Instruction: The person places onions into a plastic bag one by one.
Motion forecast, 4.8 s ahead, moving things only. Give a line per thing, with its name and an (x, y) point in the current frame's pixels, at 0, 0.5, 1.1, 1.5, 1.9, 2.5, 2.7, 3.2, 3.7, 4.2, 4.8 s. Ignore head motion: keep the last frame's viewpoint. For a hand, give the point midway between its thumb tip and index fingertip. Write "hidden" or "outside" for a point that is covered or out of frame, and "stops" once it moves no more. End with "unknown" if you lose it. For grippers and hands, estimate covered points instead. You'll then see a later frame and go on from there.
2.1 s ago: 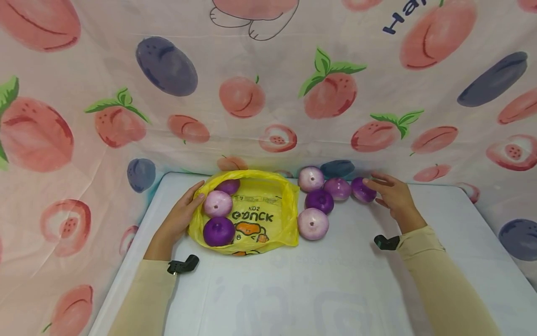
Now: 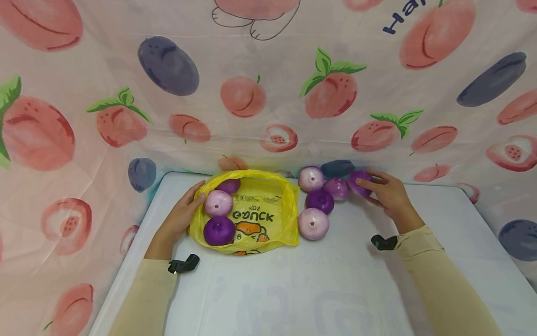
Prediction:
purple onion: (361, 183) (342, 177) (311, 178) (288, 181) (269, 187) (253, 193) (249, 194) (245, 195) stops
right hand: (361, 175) (345, 169) (310, 171) (289, 174) (269, 179) (251, 187) (248, 188) stops

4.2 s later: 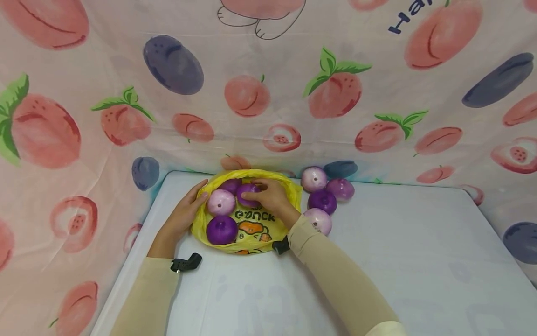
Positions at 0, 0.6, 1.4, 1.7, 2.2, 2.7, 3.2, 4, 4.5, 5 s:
right hand: (248, 188) (248, 189) (276, 176) (294, 169) (313, 164) (332, 167) (343, 172) (345, 180) stops

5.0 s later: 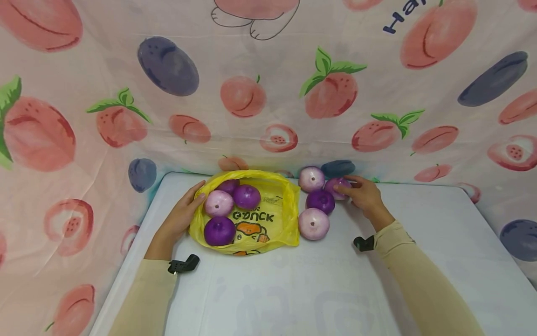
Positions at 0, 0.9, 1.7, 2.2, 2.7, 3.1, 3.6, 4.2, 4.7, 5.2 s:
mauve onion: (338, 189) (339, 184) (322, 181) (304, 183) (286, 188) (272, 192) (255, 200) (246, 207) stops
right hand: (340, 182) (342, 176) (324, 174) (306, 178) (287, 183) (274, 185) (256, 193) (246, 200) stops

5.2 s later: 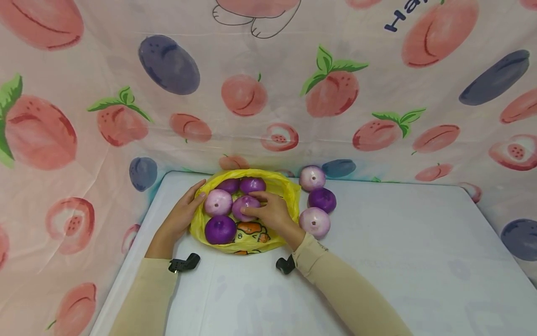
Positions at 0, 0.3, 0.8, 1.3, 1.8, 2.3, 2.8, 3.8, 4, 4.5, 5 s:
pale pink onion: (315, 222) (315, 222) (315, 222) (315, 222) (315, 222) (315, 222) (315, 222) (318, 225) (318, 225) (317, 219) (296, 213)
right hand: (246, 201) (246, 201) (248, 200) (255, 196) (277, 191) (303, 195) (319, 204) (318, 217) (318, 216) (317, 209) (295, 206)

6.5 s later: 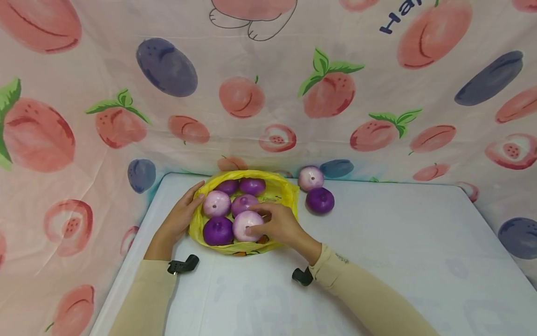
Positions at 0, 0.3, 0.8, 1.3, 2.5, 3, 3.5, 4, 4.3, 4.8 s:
dark purple onion: (320, 201) (320, 201) (320, 201) (320, 201) (320, 201) (320, 201) (320, 201) (310, 197) (295, 195) (274, 196)
right hand: (247, 219) (247, 221) (247, 222) (255, 214) (320, 184) (322, 189) (321, 191) (312, 188) (297, 188) (276, 189)

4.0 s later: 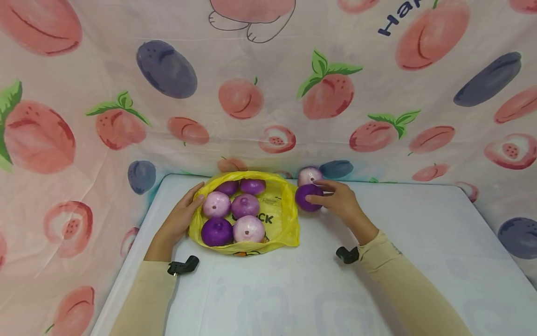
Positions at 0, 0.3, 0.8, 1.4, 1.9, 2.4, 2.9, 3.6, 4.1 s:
dark purple onion: (309, 198) (294, 196) (274, 197) (268, 197) (269, 202) stops
pale pink onion: (310, 176) (310, 176) (310, 176) (310, 176) (310, 176) (311, 178) (311, 180) (311, 181) (293, 190)
right hand: (311, 189) (297, 189) (275, 190) (268, 192) (269, 193) (293, 176) (312, 172) (312, 176) (293, 187)

